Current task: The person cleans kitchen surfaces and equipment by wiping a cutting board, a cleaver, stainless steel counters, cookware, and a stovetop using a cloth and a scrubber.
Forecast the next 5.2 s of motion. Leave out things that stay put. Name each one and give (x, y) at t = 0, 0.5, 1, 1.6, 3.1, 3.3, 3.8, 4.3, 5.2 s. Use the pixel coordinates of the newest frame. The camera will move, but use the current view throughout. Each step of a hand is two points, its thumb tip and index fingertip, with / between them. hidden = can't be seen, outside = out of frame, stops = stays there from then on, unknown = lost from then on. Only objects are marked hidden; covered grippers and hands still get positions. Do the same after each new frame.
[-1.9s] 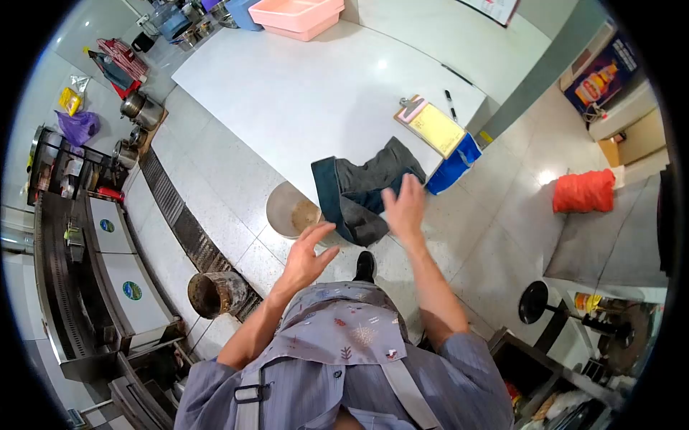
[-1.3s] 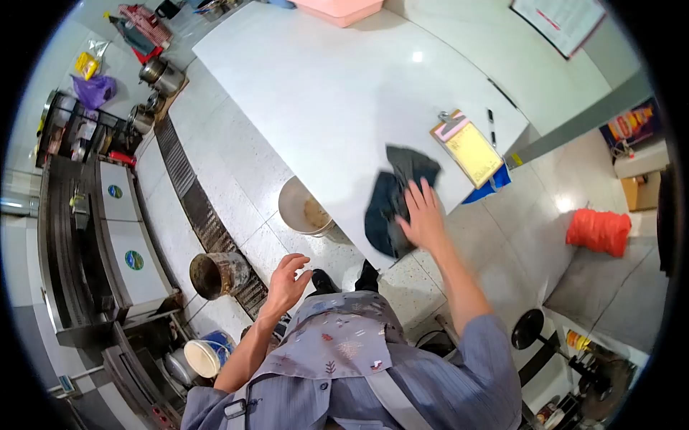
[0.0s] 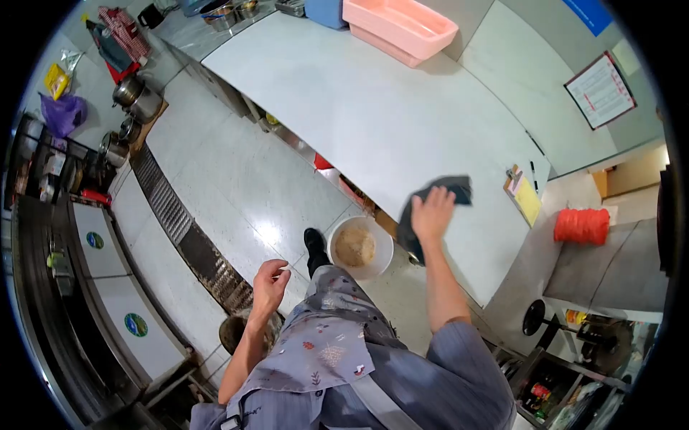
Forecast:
dark teal and gray cloth: (431, 210) (358, 119) (440, 189) (464, 140) (445, 90) (440, 100) (471, 139) (399, 90) (299, 50)
left hand: (287, 273)/(285, 264) (300, 131)/(303, 124) (360, 92)/(368, 77) (373, 90)/(377, 71) unknown
right hand: (418, 198)/(438, 188) (360, 96)/(371, 84) (456, 194)/(473, 194) (485, 125)/(502, 134) (441, 68)/(447, 59) (418, 80)/(423, 71) (484, 122)/(494, 118) (392, 78)/(407, 70) (288, 55)/(296, 48)

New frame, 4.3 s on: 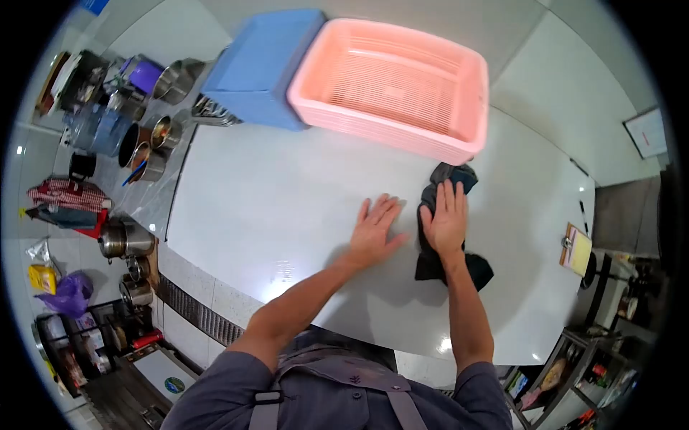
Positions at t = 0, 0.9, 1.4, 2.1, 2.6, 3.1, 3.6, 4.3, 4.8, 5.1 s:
dark teal and gray cloth: (444, 231) (275, 206) (460, 316) (258, 275) (330, 212) (198, 174) (164, 227) (198, 243) (165, 179) (137, 223)
left hand: (402, 237)/(395, 204) (196, 257)/(194, 248) (254, 316)/(255, 310) (228, 333)/(228, 329) (195, 284)/(195, 280) (157, 257)/(158, 254) (163, 265)/(164, 260) (179, 287)/(181, 284) (146, 263)/(148, 261) (133, 251)/(134, 249)
right hand: (426, 207)/(443, 185) (266, 222)/(268, 202) (444, 315)/(459, 306) (266, 273)/(263, 258) (329, 198)/(340, 184) (191, 160)/(193, 144) (171, 245)/(167, 232) (202, 269)/(197, 260) (163, 193)/(167, 173) (139, 238)/(136, 218)

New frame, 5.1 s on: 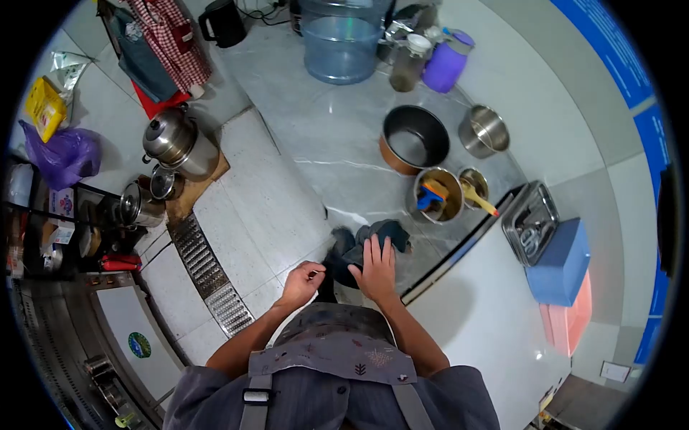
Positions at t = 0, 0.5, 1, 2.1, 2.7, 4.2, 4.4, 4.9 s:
dark teal and gray cloth: (364, 247) (319, 157) (263, 86) (261, 41) (277, 50) (353, 159) (361, 163) (388, 147)
black and copper inner pot: (415, 139) (415, 139) (415, 139) (415, 139) (415, 139) (417, 139) (419, 150) (431, 108)
left hand: (323, 274)/(323, 270) (269, 240)/(269, 238) (223, 151)/(223, 151) (206, 86)/(209, 87) (220, 77)/(223, 79) (399, 119)/(387, 124) (395, 135)/(387, 137) (407, 99)/(402, 109)
right hand: (352, 267)/(370, 241) (299, 176)/(315, 150) (247, 99)/(260, 80) (258, 40)/(264, 30) (273, 56)/(283, 48) (342, 169)/(362, 160) (353, 172)/(374, 165) (398, 138)/(418, 136)

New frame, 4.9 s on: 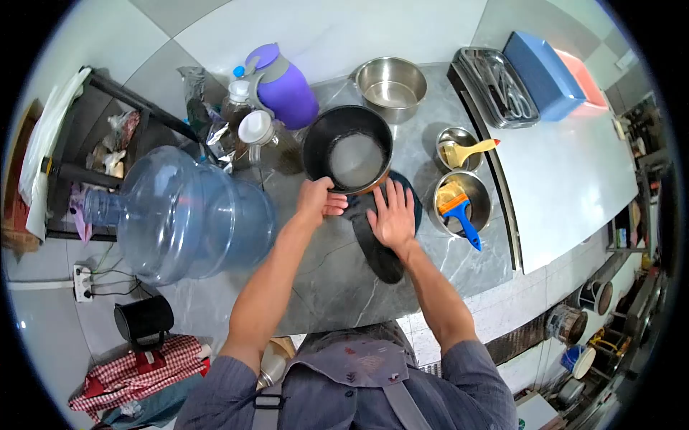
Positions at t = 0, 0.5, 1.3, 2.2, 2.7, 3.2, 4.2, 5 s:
dark teal and gray cloth: (380, 231) (370, 235) (344, 298) (486, 244) (472, 244) (471, 239) (465, 230) (449, 244)
black and copper inner pot: (348, 150) (344, 167) (345, 209) (344, 192) (344, 192) (344, 192) (379, 146) (382, 140)
steel bowl with blue brush: (461, 202) (461, 202) (461, 202) (459, 210) (430, 204) (446, 156) stops
left hand: (331, 182)/(338, 192) (324, 201)/(333, 208) (322, 244)/(330, 245) (438, 215)/(433, 223) (415, 222)/(420, 228) (428, 232)/(426, 235) (375, 174)/(371, 185) (333, 256)/(334, 251)
right hand: (372, 212)/(379, 187) (350, 213)/(349, 191) (363, 278)/(348, 274) (487, 224)/(499, 214) (460, 229)/(469, 211) (465, 233)/(477, 215) (453, 217)/(468, 198) (441, 238)/(454, 220)

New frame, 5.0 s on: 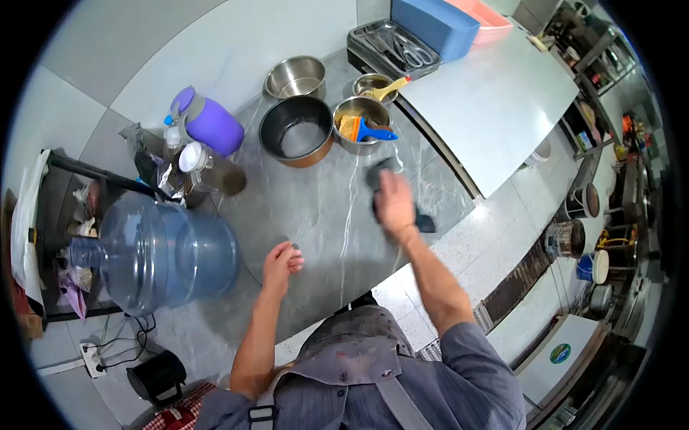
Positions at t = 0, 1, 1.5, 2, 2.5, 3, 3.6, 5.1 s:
dark teal and gray cloth: (392, 196) (410, 210) (409, 205) (377, 203) (277, 143) (401, 179) (397, 118) (431, 175)
black and copper inner pot: (296, 130) (281, 121) (288, 64) stops
steel bowl with blue brush: (361, 124) (361, 124) (361, 124) (361, 124) (361, 124) (361, 124) (338, 100) (339, 104)
small steel bowl with yellow brush: (375, 90) (375, 90) (375, 90) (375, 90) (375, 90) (375, 90) (373, 82) (365, 79)
left hand: (291, 246)/(293, 243) (271, 153)/(281, 154) (277, 76)/(282, 85) (290, 153)/(292, 156) (296, 306)/(301, 305) (353, 167)/(352, 167) (343, 118)/(343, 120) (299, 297)/(303, 293)
right hand: (383, 194)/(387, 172) (409, 219)/(411, 193) (408, 220)/(409, 193) (376, 211)/(368, 186) (264, 155)/(252, 140) (400, 191)/(393, 167) (396, 128)/(392, 106) (442, 165)/(438, 153)

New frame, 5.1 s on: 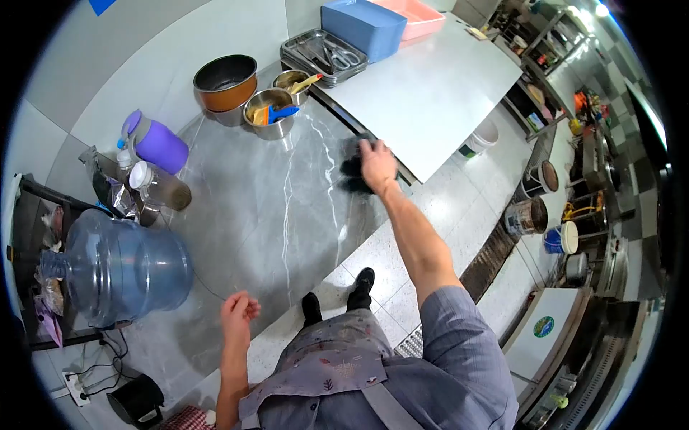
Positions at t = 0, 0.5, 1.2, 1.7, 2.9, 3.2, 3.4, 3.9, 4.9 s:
dark teal and gray cloth: (361, 167) (442, 356) (493, 263) (551, 237) (588, 267) (606, 270) (608, 268) (606, 292) (605, 292)
left hand: (245, 297)/(248, 293) (365, 248)/(366, 246) (490, 246)/(486, 243) (540, 231)/(540, 241) (595, 258)/(593, 264) (610, 269)/(607, 273) (610, 269)/(609, 267) (609, 245)/(606, 243) (610, 238)/(608, 239)
right hand: (369, 155)/(365, 145) (441, 350)/(442, 350) (500, 264)/(499, 259) (562, 247)/(561, 241) (587, 280)/(582, 281) (606, 273)/(604, 274) (608, 271)/(607, 269) (606, 291)/(607, 296) (603, 289)/(605, 293)

